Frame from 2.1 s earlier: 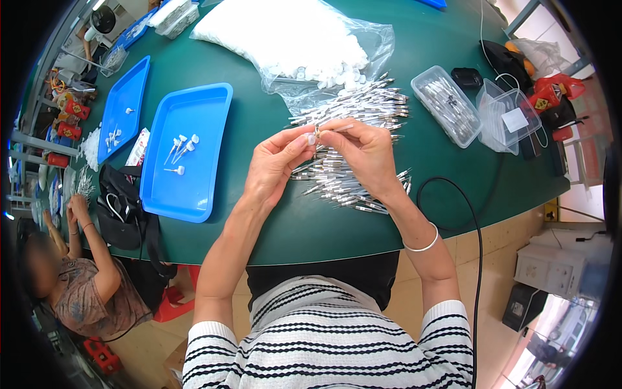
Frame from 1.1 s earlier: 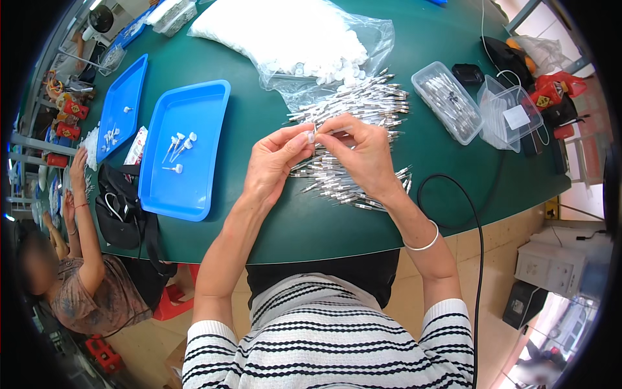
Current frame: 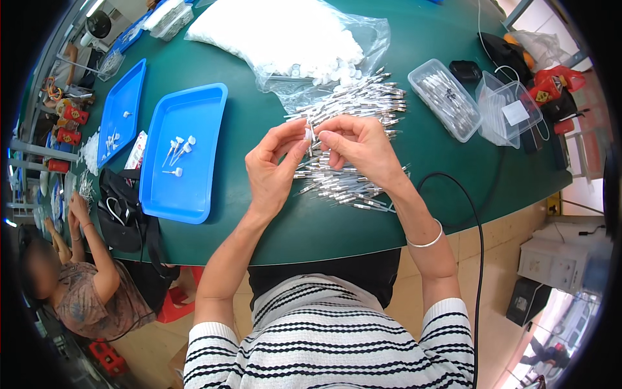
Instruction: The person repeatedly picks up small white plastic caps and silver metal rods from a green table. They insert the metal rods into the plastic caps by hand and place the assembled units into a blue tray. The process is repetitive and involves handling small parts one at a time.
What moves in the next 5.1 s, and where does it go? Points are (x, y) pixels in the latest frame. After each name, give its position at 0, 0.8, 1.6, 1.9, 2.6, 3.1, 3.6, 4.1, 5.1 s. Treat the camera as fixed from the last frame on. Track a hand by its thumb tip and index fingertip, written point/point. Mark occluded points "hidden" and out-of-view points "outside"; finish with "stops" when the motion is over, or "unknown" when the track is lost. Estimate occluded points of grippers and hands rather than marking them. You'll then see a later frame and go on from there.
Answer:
small white plastic cap: (308, 135) (313, 139) (310, 138) (313, 142) (319, 145) (319, 147) (321, 148) (311, 139) (306, 136)
left hand: (307, 142)/(304, 124) (310, 147)/(309, 132) (309, 146)/(306, 127) (312, 150)/(309, 131) (320, 155)/(312, 139) (322, 156)/(312, 140) (323, 158)/(314, 142) (314, 151)/(307, 131) (303, 143)/(302, 128)
right hand: (323, 135)/(316, 135) (321, 138)/(321, 142) (322, 142)/(320, 141) (322, 144)/(320, 144) (325, 146)/(319, 141) (327, 148)/(320, 142) (328, 148)/(323, 145) (324, 146)/(321, 136) (318, 146)/(322, 136)

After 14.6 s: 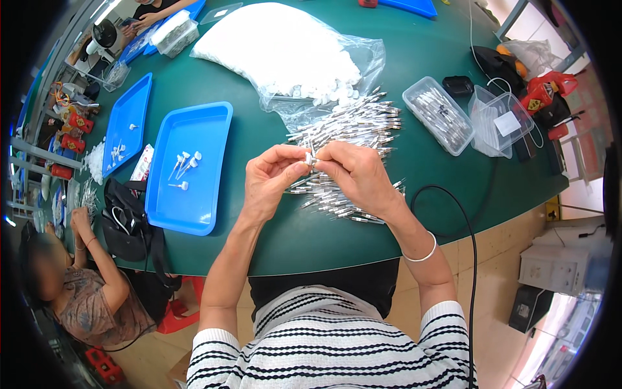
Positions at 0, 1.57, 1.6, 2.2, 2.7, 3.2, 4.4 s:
small white plastic cap: (309, 158) (313, 172) (312, 172) (315, 168) (321, 158) (318, 160) (312, 166)
left hand: (302, 165)/(305, 153) (305, 168)/(308, 164) (305, 169)/(308, 164) (306, 169)/(309, 163) (304, 167)/(303, 160) (307, 170)/(301, 165) (300, 170)/(296, 170)
right hand: (320, 165)/(327, 163) (319, 174)/(320, 169) (319, 174)/(320, 169) (319, 174)/(313, 167) (326, 162)/(320, 151) (325, 160)/(323, 153) (319, 167)/(320, 162)

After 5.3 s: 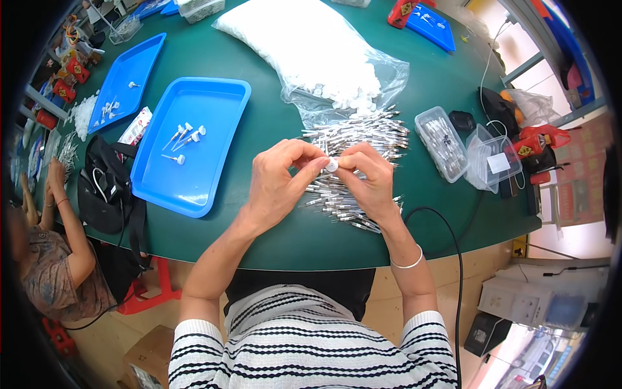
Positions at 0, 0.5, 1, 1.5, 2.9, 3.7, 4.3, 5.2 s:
silver metal rod: (326, 151) (325, 156) (327, 156) (327, 149) (327, 156) (326, 152) (327, 156) (339, 160)
left hand: (323, 161)/(319, 158) (319, 170)/(312, 171) (325, 166)/(325, 173) (322, 158)/(322, 165) (329, 175)/(329, 165) (327, 164)/(320, 163) (324, 170)/(322, 165) (329, 176)/(328, 157)
right hand: (334, 168)/(338, 162) (329, 174)/(335, 169) (331, 183)/(337, 175) (336, 176)/(335, 166) (333, 174)/(338, 172) (339, 172)/(338, 162) (336, 174)/(334, 163) (346, 165)/(343, 152)

